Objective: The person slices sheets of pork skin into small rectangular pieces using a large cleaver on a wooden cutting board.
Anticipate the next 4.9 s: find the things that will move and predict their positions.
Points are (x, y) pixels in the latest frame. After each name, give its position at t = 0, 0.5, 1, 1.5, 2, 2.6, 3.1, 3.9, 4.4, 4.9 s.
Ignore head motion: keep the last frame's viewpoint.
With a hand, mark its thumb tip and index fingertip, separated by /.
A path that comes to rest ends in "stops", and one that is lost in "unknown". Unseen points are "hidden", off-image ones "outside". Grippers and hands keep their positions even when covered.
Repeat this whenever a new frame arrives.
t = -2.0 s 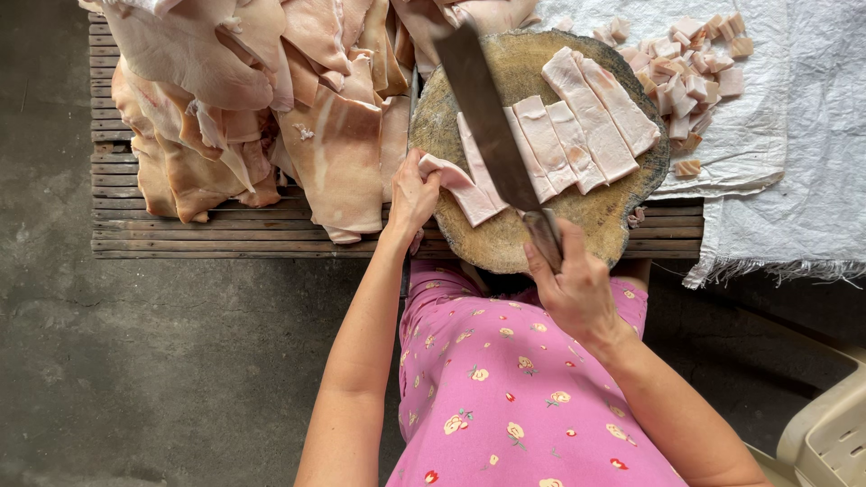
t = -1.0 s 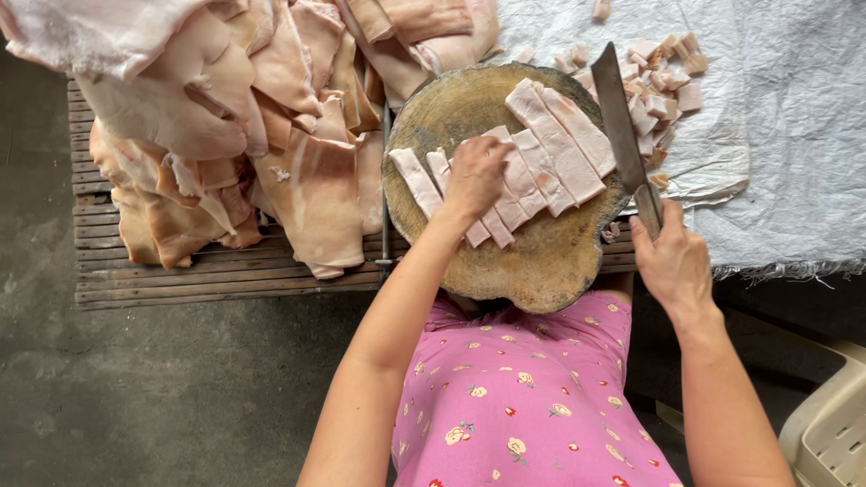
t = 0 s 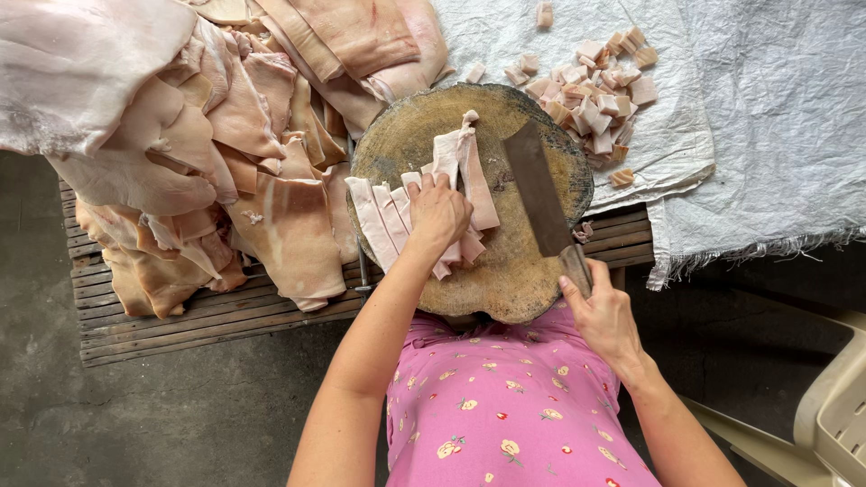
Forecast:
large cleaver: (541, 200) (576, 183) (592, 182) (543, 141) (595, 79) (597, 75) (568, 83) (560, 87) (529, 90) (541, 163)
long pork skin strip: (475, 176) (482, 140) (522, 160) (511, 164) (505, 163) (508, 160) (513, 158) (513, 163) (513, 163) hidden
wide pork skin strip: (426, 210) (477, 185) stops
pork skin strip: (409, 212) (414, 196) stops
left hand: (468, 200)/(452, 210) (491, 142)/(483, 124) (483, 175)/(484, 157) (473, 176)/(466, 170) (481, 170)/(476, 165) (493, 162)/(486, 158) (498, 161)/(495, 152) (496, 156)/(495, 148) (493, 172)/(490, 151) (453, 214)/(434, 208)
right hand: (564, 278)/(579, 264) (574, 262)/(592, 250) (589, 257)/(607, 242) (554, 203)/(572, 199) (577, 175)/(596, 171) (583, 171)/(602, 163) (578, 189)/(597, 180) (560, 191)/(574, 184) (547, 180)/(559, 174) (569, 232)/(583, 220)

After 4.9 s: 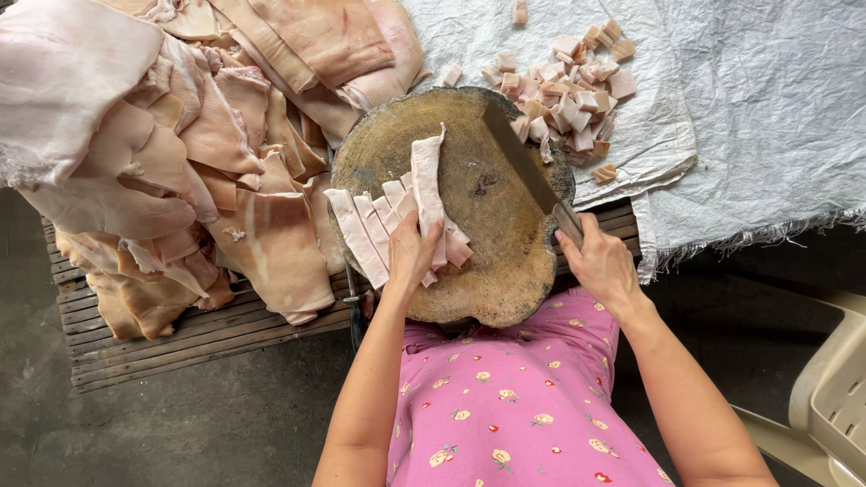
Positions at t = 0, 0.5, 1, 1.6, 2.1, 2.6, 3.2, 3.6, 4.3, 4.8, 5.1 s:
large cleaver: (528, 165) (564, 137) (549, 94) (554, 88) (519, 139) (519, 147) (521, 151) (578, 85) (518, 113) (572, 88) (501, 141)
long pork skin strip with pointed tip: (429, 187) (506, 141) (488, 169) (478, 173) (480, 178) (494, 175) (497, 173) (498, 163) stops
left hand: (443, 221)/(425, 215) (484, 156)/(492, 141) (451, 183)/(441, 176) (454, 177)/(446, 169) (459, 178)/(452, 173) (472, 173)/(470, 168) (484, 164)/(477, 166) (491, 161)/(476, 158) (481, 163)/(474, 158) (479, 166)/(476, 160) (476, 171)/(474, 157)
right hand: (560, 233)/(575, 220) (567, 219)/(591, 211) (573, 199)/(592, 182) (572, 185)/(587, 185) (547, 208)/(566, 201) (540, 212)/(560, 205) (542, 217)/(562, 209) (563, 210)/(579, 199) (544, 214)/(560, 203) (570, 208)/(592, 189) (534, 228)/(549, 224)

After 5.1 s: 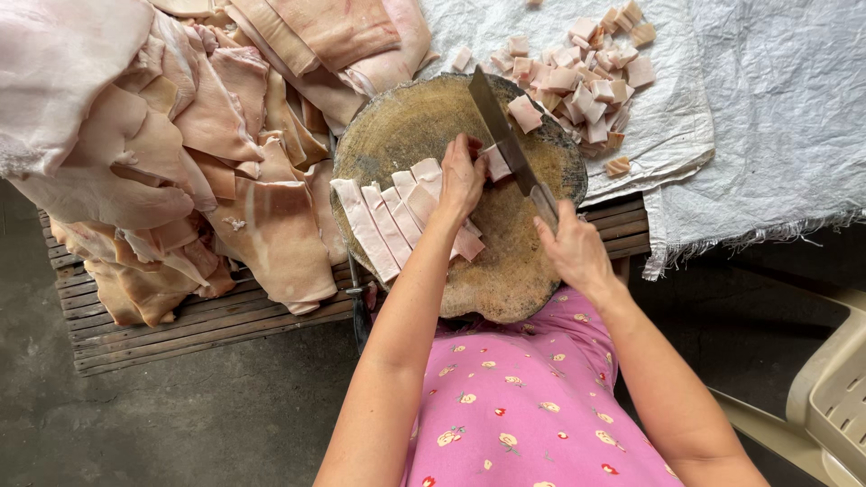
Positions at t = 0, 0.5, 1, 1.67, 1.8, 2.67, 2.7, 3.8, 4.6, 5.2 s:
large cleaver: (505, 138) (555, 81) (519, 102) (568, 90) (566, 103) (551, 105) (546, 95) (575, 79) (590, 71) (578, 75)
pork skin strip with reddish spot: (436, 192) (436, 192) (436, 192) (436, 192) (453, 236) (507, 149) stops
left hand: (478, 167)/(477, 152) (498, 172)/(483, 148) (471, 163)/(466, 141) (433, 216)/(417, 202) (442, 214)/(435, 208) (468, 167)/(455, 146) (466, 164)/(453, 145) (463, 167)/(460, 159) (474, 160)/(470, 153) (483, 162)/(478, 157)
right hand: (537, 228)/(553, 224) (555, 208)/(569, 199) (546, 222)/(560, 208) (578, 194)/(594, 190) (573, 201)/(589, 196) (577, 197)/(594, 195) (580, 195)/(597, 191) (584, 192)/(611, 171) (593, 184)/(605, 178) (588, 184)/(600, 182)

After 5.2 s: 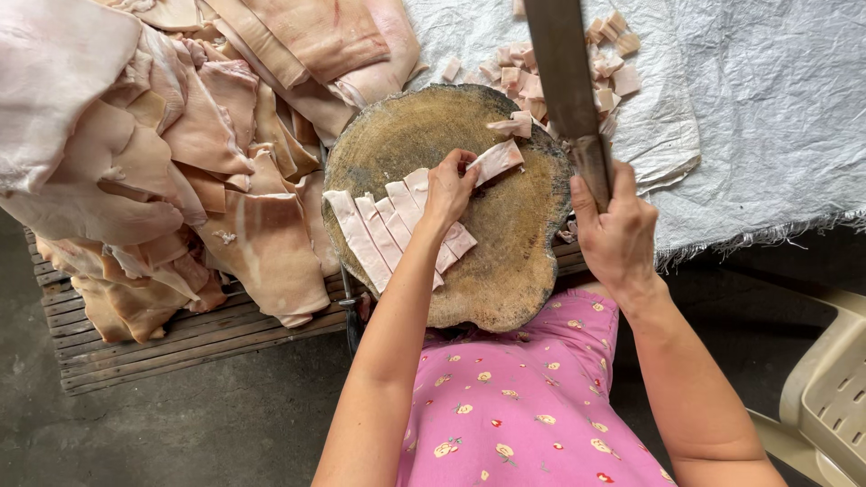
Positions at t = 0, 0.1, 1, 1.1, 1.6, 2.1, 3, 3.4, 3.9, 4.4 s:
large cleaver: (566, 78) (592, 83) (592, 86) (505, 139) (587, 82) (498, 131) (553, 135) (512, 183) (497, 116) (489, 198)
pork skin strip with reddish spot: (494, 161) (493, 162) (497, 165) (496, 166) (509, 157) (494, 164) (515, 142) (504, 158) (480, 162) (473, 150)
left hand: (475, 165)/(470, 160) (477, 166)/(470, 162) (480, 168)/(475, 164) (479, 168)/(474, 164) (493, 155)/(488, 150) (493, 174)/(488, 160) (515, 160)/(508, 134) (476, 156)/(480, 144) (487, 177)/(485, 144) (416, 199)/(397, 169)
right hand: (578, 187)/(591, 183) (564, 200)/(581, 192) (570, 193)/(583, 189) (528, 216)/(551, 213) (582, 194)/(604, 183) (530, 213)/(545, 214) (559, 228)/(567, 238) (540, 256)/(558, 243) (527, 198)/(538, 201) (538, 266)/(552, 255)

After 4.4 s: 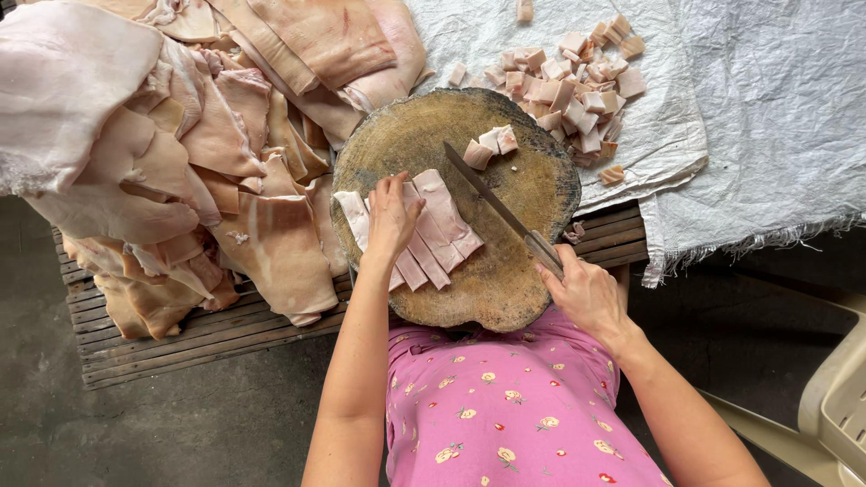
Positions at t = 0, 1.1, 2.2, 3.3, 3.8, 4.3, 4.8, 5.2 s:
large cleaver: (492, 200) (565, 166) (562, 92) (520, 148) (504, 153) (530, 94) (521, 97) (519, 164)
wide pork skin strip: (447, 214) (508, 156) (488, 165) (486, 168) (501, 170) (496, 170) (496, 170) hidden
left hand: (422, 202)/(403, 172) (471, 162)/(463, 144) (462, 172)/(455, 166) (471, 170)/(469, 164) (483, 169)/(477, 164) (473, 167)/(471, 156) (474, 176)/(465, 154) (427, 205)/(415, 191)
right hand: (541, 267)/(555, 257) (573, 254)/(589, 245) (580, 206)/(596, 188) (551, 223)/(565, 221) (532, 225)/(552, 220) (542, 214)/(561, 203) (544, 206)/(563, 194) (560, 232)/(576, 229)

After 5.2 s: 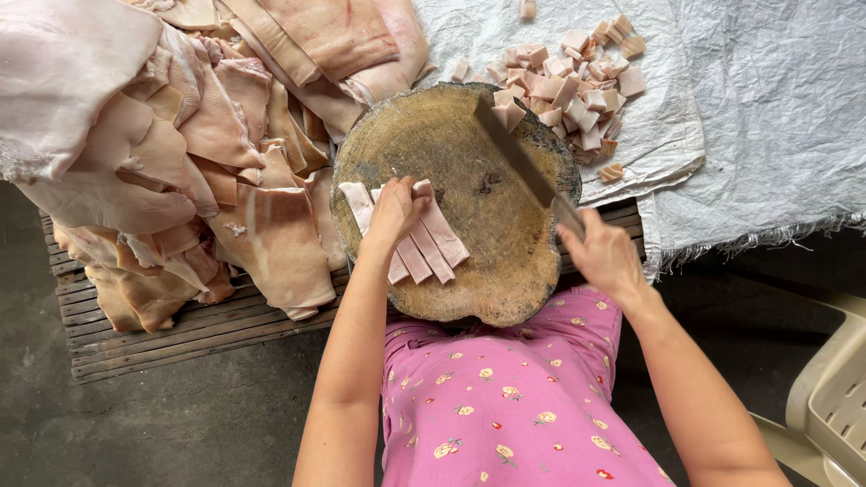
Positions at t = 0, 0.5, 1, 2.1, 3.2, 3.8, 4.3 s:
large cleaver: (520, 160) (564, 157) (573, 86) (555, 94) (493, 154) (515, 221) (569, 153)
pork skin strip: (440, 226) (508, 172) (491, 169) (492, 174) (487, 179) (487, 174) hidden
narrow pork skin strip: (428, 245) (428, 245) (428, 245) (428, 245) (428, 245) (432, 252) (530, 243)
left hand: (426, 199)/(415, 185) (469, 168)/(462, 149) (455, 183)/(447, 178) (473, 181)/(466, 175) (478, 183)/(475, 181) (417, 218)/(406, 198) (482, 222)/(483, 213)
right hand: (560, 228)/(576, 225) (572, 241)/(588, 243) (582, 212)/(602, 202) (575, 207)/(586, 207) (525, 231)/(543, 233) (569, 282)/(586, 269) (588, 241)/(603, 233)

